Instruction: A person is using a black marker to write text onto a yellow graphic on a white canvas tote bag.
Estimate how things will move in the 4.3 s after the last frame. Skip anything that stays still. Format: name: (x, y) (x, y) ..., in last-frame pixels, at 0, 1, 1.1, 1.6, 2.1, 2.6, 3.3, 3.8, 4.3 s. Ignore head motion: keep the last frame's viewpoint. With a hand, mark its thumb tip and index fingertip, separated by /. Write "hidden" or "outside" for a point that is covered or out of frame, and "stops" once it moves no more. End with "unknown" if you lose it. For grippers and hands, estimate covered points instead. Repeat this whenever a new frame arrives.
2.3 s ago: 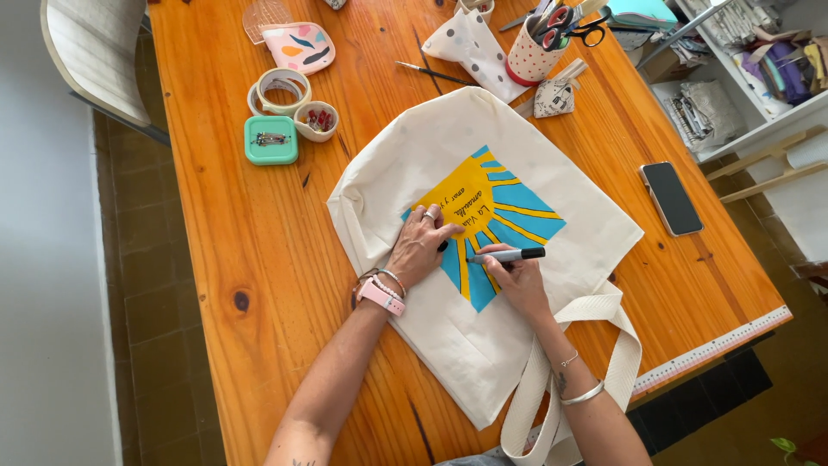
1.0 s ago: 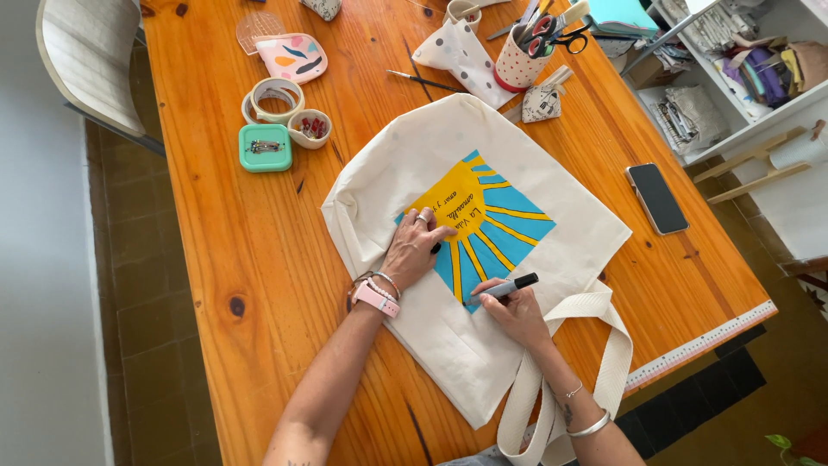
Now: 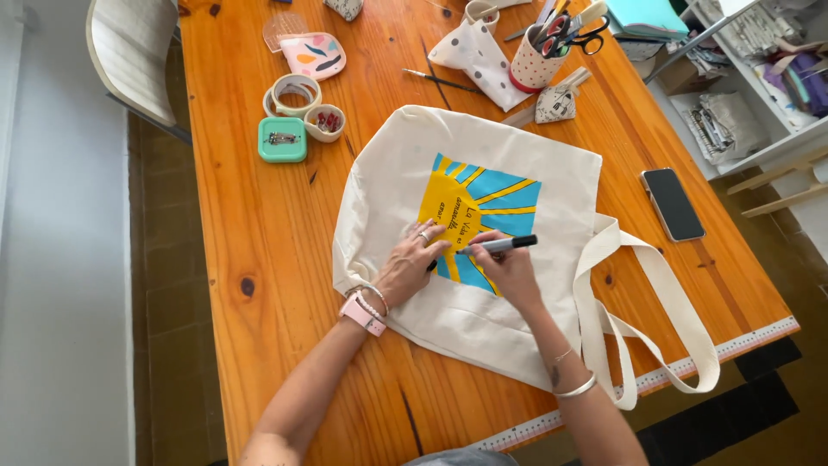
black marker with grey barrel: (499, 245) (492, 255) (492, 259) (497, 272) (481, 250) (476, 252) (486, 271) (475, 250) (468, 254)
left hand: (436, 255)/(449, 247) (427, 266)/(449, 251) (427, 266)/(449, 251) (425, 268)/(449, 251) (430, 258)/(447, 246) (428, 261)/(446, 247) (433, 256)/(447, 246) (419, 265)/(444, 239) (418, 261)/(444, 234)
right hand: (473, 248)/(470, 241) (464, 256)/(463, 256) (464, 261)/(463, 259) (472, 273)/(468, 276) (455, 248)/(450, 248) (451, 250)/(447, 252) (461, 271)/(457, 272) (448, 246)/(445, 246) (445, 248)/(441, 249)

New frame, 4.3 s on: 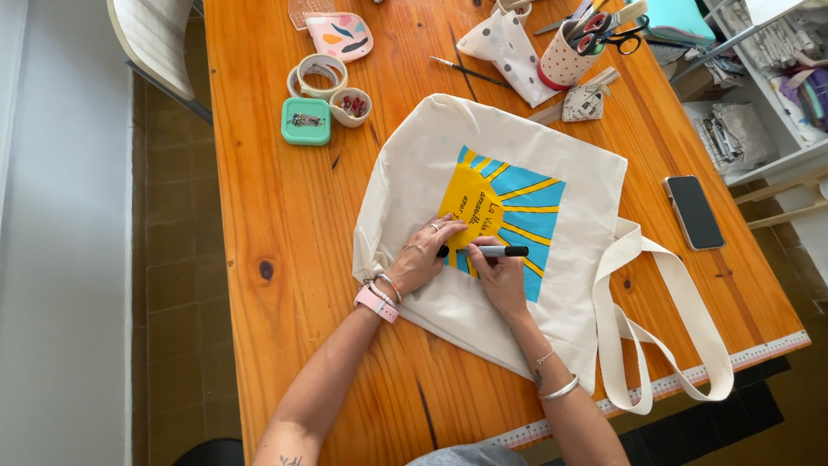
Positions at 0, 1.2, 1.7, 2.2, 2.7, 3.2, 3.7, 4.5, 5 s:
black marker with grey barrel: (494, 251) (496, 249) (487, 253) (488, 260) (491, 256) (477, 248) (477, 254) (470, 247) (468, 249)
black marker cap: (442, 251) (437, 244) (433, 246) (434, 246) (431, 246) (431, 247) (432, 246) (414, 247) (413, 246)
left hand: (437, 254)/(466, 229) (431, 246)/(457, 223) (425, 250)/(454, 231) (424, 249)/(455, 231) (425, 249)/(454, 230) (426, 252)/(454, 229) (425, 253)/(453, 230) (423, 258)/(424, 243) (423, 259)/(424, 243)
right hand: (470, 244)/(466, 244) (468, 246)/(468, 246) (459, 247)/(461, 247) (456, 258)/(460, 258) (459, 252)/(459, 251) (447, 244)/(449, 244) (445, 254)/(449, 254) (445, 241)/(444, 242) (439, 245)/(441, 248)

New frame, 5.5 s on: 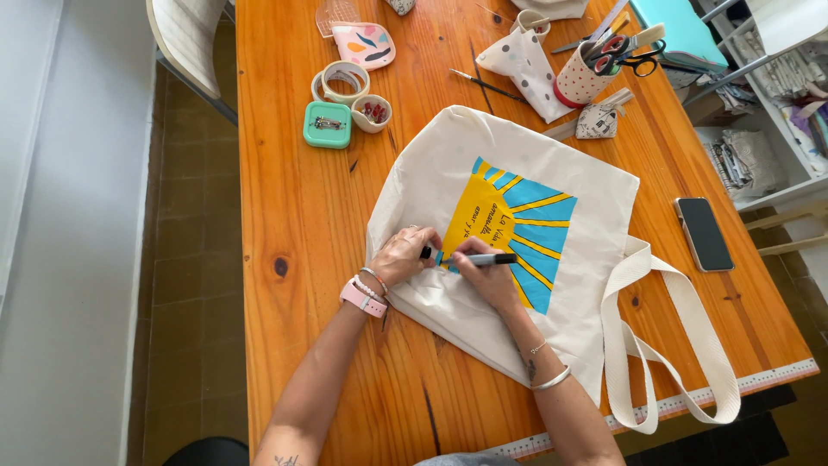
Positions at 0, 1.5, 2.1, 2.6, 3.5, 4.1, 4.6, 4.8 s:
black marker with grey barrel: (481, 260) (534, 320) (525, 319) (526, 314) (540, 308) stops
black marker cap: (426, 252) (466, 349) stops
left hand: (432, 266)/(436, 249) (467, 333)/(482, 321) (470, 332)/(489, 318) (469, 332)/(489, 318) stops
right hand: (453, 255)/(454, 256) (502, 307)/(501, 301) (492, 308)/(499, 309) (493, 301)/(501, 304) (510, 299)/(515, 297) (503, 298)/(507, 296) (512, 293)/(517, 294) (509, 296)/(514, 297)

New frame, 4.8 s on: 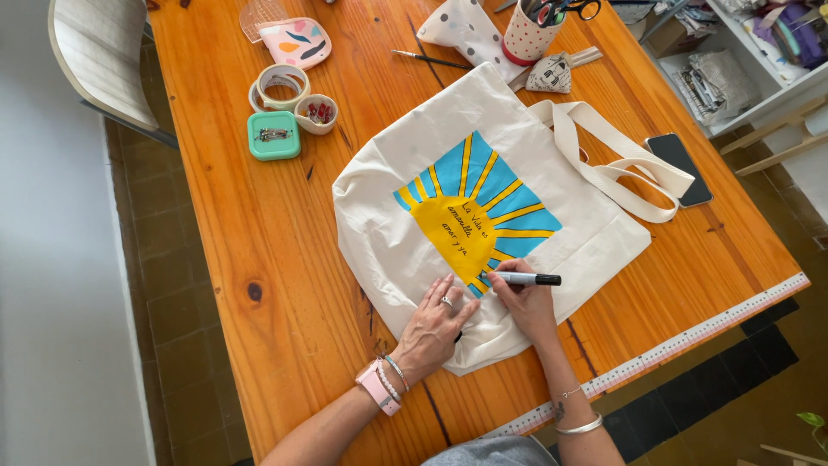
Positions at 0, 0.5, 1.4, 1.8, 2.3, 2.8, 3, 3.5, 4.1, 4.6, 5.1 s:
white canvas tote bag with sun graphic: (479, 214) (479, 214) (479, 214) (479, 214) (480, 210) (494, 245) stops
black marker with grey barrel: (521, 278) (517, 280) (554, 212) (488, 183) (526, 199) (567, 232) (569, 220) (501, 257) stops
black marker cap: (458, 338) (458, 337) (467, 263) (458, 255) (441, 242) (423, 349) (446, 295) (432, 300) stops
left hand: (453, 319)/(475, 304) (455, 319)/(476, 303) (457, 251)/(479, 235) (463, 240)/(461, 218) (449, 222)/(442, 199) (429, 336)/(419, 327) (459, 284)/(458, 271) (452, 288)/(457, 273) stops
right hand: (491, 274)/(496, 274) (483, 278)/(489, 276) (512, 216)/(519, 200) (457, 193)/(455, 183) (510, 183)/(511, 166) (554, 245)/(546, 215) (552, 214)/(535, 195) (471, 262)/(474, 249) (467, 269)/(470, 257) (473, 260)/(475, 250) (472, 261)/(475, 250)

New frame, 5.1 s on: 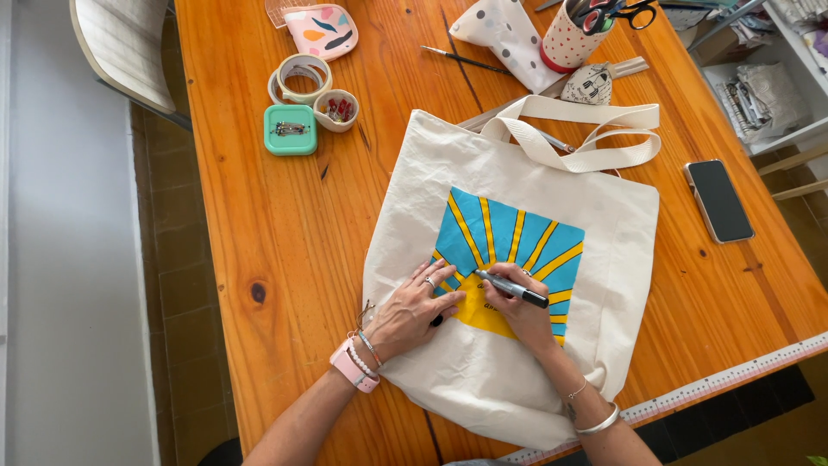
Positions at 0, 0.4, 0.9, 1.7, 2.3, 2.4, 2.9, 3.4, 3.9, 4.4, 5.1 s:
white canvas tote bag with sun graphic: (507, 265) (507, 265) (507, 265) (507, 265) (507, 265) (507, 265) (507, 265) (507, 265) (507, 265) (487, 277) (489, 274)
black marker with grey barrel: (512, 287) (505, 294) (502, 298) (573, 272) (522, 284) (521, 284) (519, 284) (523, 283) (594, 299) (549, 280) (516, 293)
black marker cap: (436, 321) (437, 320) (436, 321) (453, 300) (460, 302) (461, 302) (459, 301) (460, 301) (452, 284) (468, 322) (464, 320)
left hand: (458, 308)/(467, 293) (458, 308)/(467, 293) (458, 308)/(467, 293) (473, 292)/(481, 276) (481, 294)/(492, 279) (480, 295)/(493, 279) (480, 294)/(492, 278) (480, 294)/(493, 278) (480, 285)/(494, 256) (487, 313)/(495, 287) (487, 311)/(487, 286)
right hand: (483, 282)/(488, 271) (476, 293)/(479, 281) (475, 294)/(475, 281) (540, 257)/(550, 249) (495, 275)/(500, 267) (494, 276)/(498, 267) (492, 276)/(497, 267) (497, 273)/(502, 266) (575, 277)/(579, 274) (517, 272)/(523, 263) (490, 283)/(496, 275)

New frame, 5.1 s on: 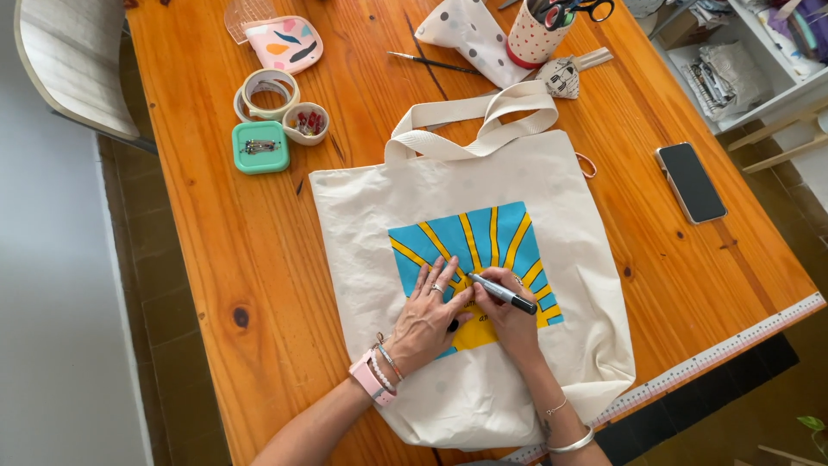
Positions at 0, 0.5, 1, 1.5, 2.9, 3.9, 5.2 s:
black marker with grey barrel: (502, 293) (500, 297) (504, 293) (511, 291) (522, 277) (527, 275) (539, 309)
black marker cap: (453, 325) (452, 325) (451, 325) (451, 325) (471, 307) (471, 306) (497, 256)
left hand: (475, 313)/(473, 288) (474, 314)/(472, 289) (475, 313)/(474, 289) (475, 314)/(475, 289) (488, 293)/(493, 281) (488, 293)/(500, 279) (499, 281)/(524, 265)
right hand: (475, 285)/(481, 276) (474, 287)/(479, 277) (479, 285)/(484, 275) (482, 281)/(487, 273) (498, 270)/(502, 265) (503, 269)/(506, 263) (520, 275)/(534, 319)

